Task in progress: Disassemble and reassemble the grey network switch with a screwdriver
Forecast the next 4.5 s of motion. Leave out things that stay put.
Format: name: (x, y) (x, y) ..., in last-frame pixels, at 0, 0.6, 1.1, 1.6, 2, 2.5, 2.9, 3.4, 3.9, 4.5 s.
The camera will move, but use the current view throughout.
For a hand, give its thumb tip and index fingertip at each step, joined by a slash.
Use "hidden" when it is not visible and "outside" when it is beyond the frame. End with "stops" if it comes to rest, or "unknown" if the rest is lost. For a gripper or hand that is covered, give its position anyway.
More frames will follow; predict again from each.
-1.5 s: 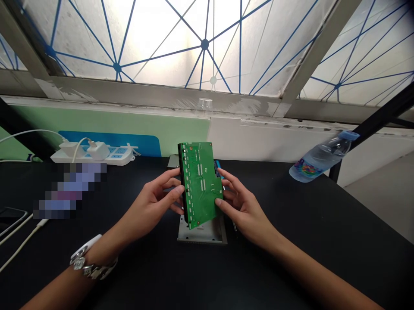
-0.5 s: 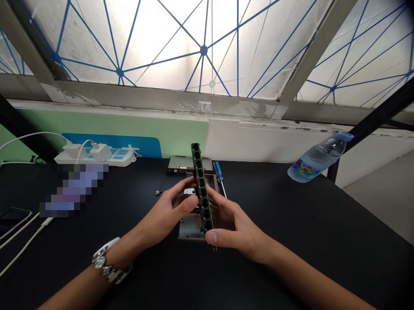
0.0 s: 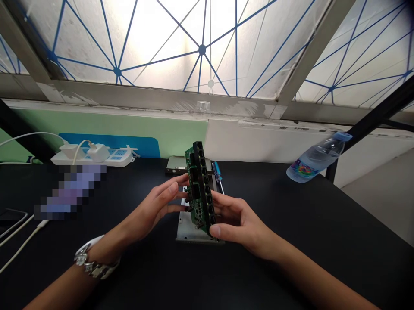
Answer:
green circuit board: (201, 188) (200, 187) (198, 183) (216, 206) (210, 199) (194, 189) (189, 199) (184, 209) (191, 194) (196, 202)
left hand: (175, 180)/(195, 176) (174, 181)/(191, 174) (172, 192)/(185, 172) (213, 232)/(214, 185) (208, 226)/(209, 182) unknown
right hand: (210, 233)/(197, 186) (213, 227)/(197, 192) (212, 200)/(201, 183) (204, 210)/(197, 197) (207, 203)/(201, 191) (204, 221)/(207, 180) (197, 252)/(201, 191) (185, 271)/(190, 203) (209, 218)/(209, 180) (212, 220)/(209, 184)

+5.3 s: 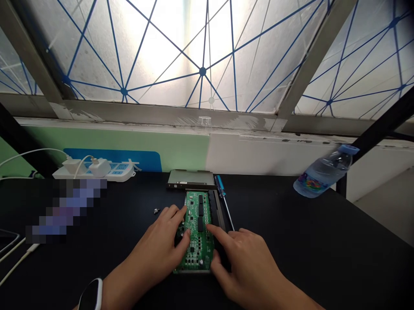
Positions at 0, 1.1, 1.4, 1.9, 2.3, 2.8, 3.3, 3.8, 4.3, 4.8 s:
green circuit board: (199, 229) (203, 233) (204, 232) (205, 234) (207, 234) (209, 236) stops
grey metal switch tray: (217, 217) (217, 217) (217, 217) (208, 234) stops
left hand: (191, 229)/(190, 207) (199, 230)/(194, 216) (197, 231)/(194, 213) (199, 239)/(197, 214) (197, 231)/(197, 216) (197, 227)/(197, 226) (197, 227)/(197, 234) stops
right hand: (218, 253)/(205, 230) (224, 243)/(211, 230) (222, 242)/(213, 235) (226, 242)/(211, 231) (227, 234)/(222, 211) (229, 237)/(220, 209) (235, 248)/(221, 207) (236, 249)/(220, 208) (237, 252)/(219, 209) (230, 233)/(222, 204)

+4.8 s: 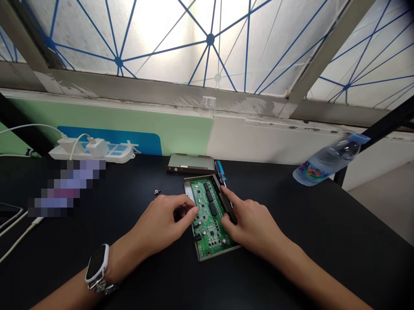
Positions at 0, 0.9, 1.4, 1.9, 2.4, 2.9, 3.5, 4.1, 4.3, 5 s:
blue-handled screwdriver: (223, 178) (223, 178) (223, 178) (223, 178) (223, 178) (223, 178) (225, 181) (246, 174) (259, 179) (256, 182)
small screw: hidden hidden hidden hidden hidden (178, 193) (188, 197) (191, 203) (192, 205) (195, 204)
left hand: (197, 209)/(196, 215) (192, 205)/(192, 205) (156, 191)/(156, 190) (159, 192)/(159, 192) (158, 190)/(158, 194) (174, 194)/(177, 195) (185, 199)/(187, 200) (189, 202)/(194, 199) (190, 205)/(196, 195) (189, 206)/(197, 194)
right hand: (228, 214)/(221, 187) (228, 213)/(221, 188) (228, 213)/(221, 188) (223, 216)/(218, 189) (223, 216)/(218, 189) (226, 197)/(222, 190) (232, 198)/(233, 199) (233, 182)/(238, 188) (235, 182)/(238, 187) (230, 187)/(231, 192)

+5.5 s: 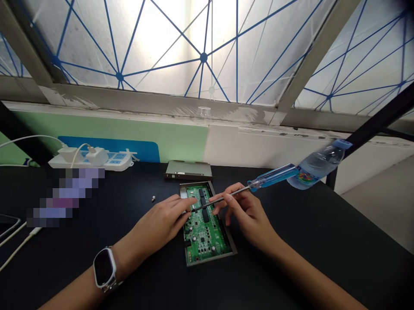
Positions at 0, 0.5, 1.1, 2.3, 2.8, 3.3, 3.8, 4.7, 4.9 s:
green circuit board: (204, 221) (204, 221) (204, 222) (210, 227) stops
grey metal switch tray: (205, 221) (205, 221) (205, 222) (211, 227) stops
blue-handled screwdriver: (248, 187) (219, 135) (188, 143) (193, 153) stops
small screw: (193, 211) (191, 189) hidden (187, 193) (187, 192) hidden hidden hidden hidden
left hand: (187, 212)/(198, 202) (191, 192)/(195, 183) (188, 180)/(191, 182) (183, 192)/(190, 191) (186, 189)/(192, 189) (194, 183)/(192, 186) (190, 184)/(196, 185) stops
right hand: (225, 194)/(224, 199) (201, 158)/(204, 162) (183, 161)/(187, 168) (183, 171)/(196, 176) (182, 170)/(196, 175) (183, 169)/(196, 176) (187, 171)/(183, 172) (182, 169)/(196, 175) (182, 173)/(193, 173)

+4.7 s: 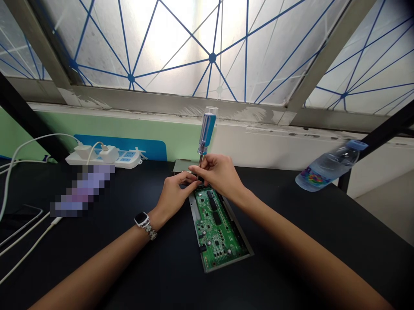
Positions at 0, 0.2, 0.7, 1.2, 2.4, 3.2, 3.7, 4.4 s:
left hand: (201, 182)/(200, 183) (199, 182)/(202, 182) (198, 181)/(204, 182) (201, 181)/(198, 182) (199, 179)/(206, 179) (190, 186)/(198, 180) stops
right hand: (191, 168)/(204, 174) (190, 172)/(201, 172) (196, 170)/(195, 170) (192, 168)/(204, 170) (196, 168)/(200, 173) (197, 158)/(200, 155) (201, 150)/(197, 147) (200, 154)/(204, 150)

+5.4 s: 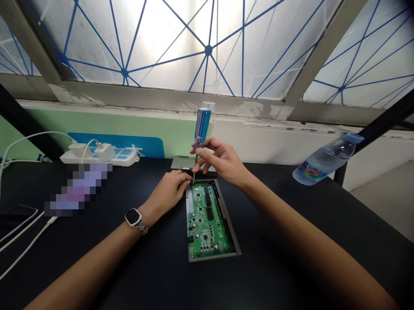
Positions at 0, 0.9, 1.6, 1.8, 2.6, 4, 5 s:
blue-handled screwdriver: (198, 147) (201, 150) (201, 149) (201, 149) (203, 148) (208, 145) (213, 143)
left hand: (188, 181)/(193, 183) (159, 192)/(158, 191) (161, 192)/(162, 195) (163, 192)/(164, 196) (178, 192)/(185, 193) (188, 191)/(193, 182) (189, 192)/(191, 187)
right hand: (196, 152)/(196, 149) (192, 155)/(195, 153) (191, 160)/(194, 165) (192, 160)/(195, 167) (195, 155)/(195, 166) (197, 151)/(197, 166) (199, 149)/(199, 164)

